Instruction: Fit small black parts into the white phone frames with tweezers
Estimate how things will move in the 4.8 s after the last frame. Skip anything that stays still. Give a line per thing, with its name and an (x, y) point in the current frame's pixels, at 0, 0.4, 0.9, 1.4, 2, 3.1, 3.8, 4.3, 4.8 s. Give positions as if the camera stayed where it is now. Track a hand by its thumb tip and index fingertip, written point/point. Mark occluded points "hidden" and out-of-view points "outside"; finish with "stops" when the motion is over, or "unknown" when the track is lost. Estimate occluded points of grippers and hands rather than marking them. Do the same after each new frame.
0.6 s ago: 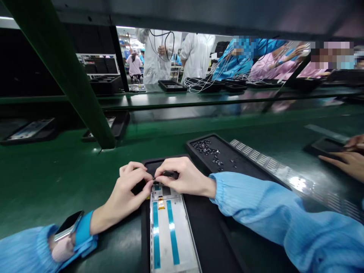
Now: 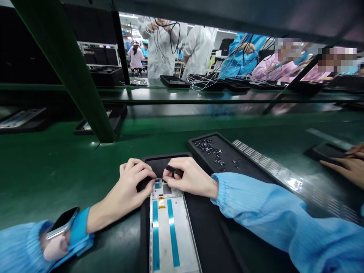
black tweezers: (173, 171) (171, 175) (169, 178) (166, 182) (167, 166) (173, 161) (173, 159) (171, 163) (189, 146)
white phone frame with blue strips: (169, 230) (174, 233) (175, 232) (176, 231) (179, 231) (179, 227) (181, 229) (183, 228) (199, 209)
black foam phone tray: (185, 221) (185, 221) (185, 221) (185, 221) (185, 221) (185, 221) (185, 221) (185, 221) (183, 195)
left hand: (152, 180)/(156, 178) (153, 182)/(154, 185) (153, 182)/(154, 185) (152, 182)/(157, 183) (157, 185)/(157, 189) (153, 184)/(154, 189) (153, 184)/(153, 190) (156, 194)/(158, 197) outside/(181, 258)
right hand: (170, 177)/(166, 180) (167, 181)/(165, 184) (166, 181)/(168, 182) (166, 185)/(166, 185) (166, 182)/(164, 181) (163, 170)/(165, 169) (162, 168)/(165, 169) (161, 173)/(164, 172) (173, 151)/(174, 151)

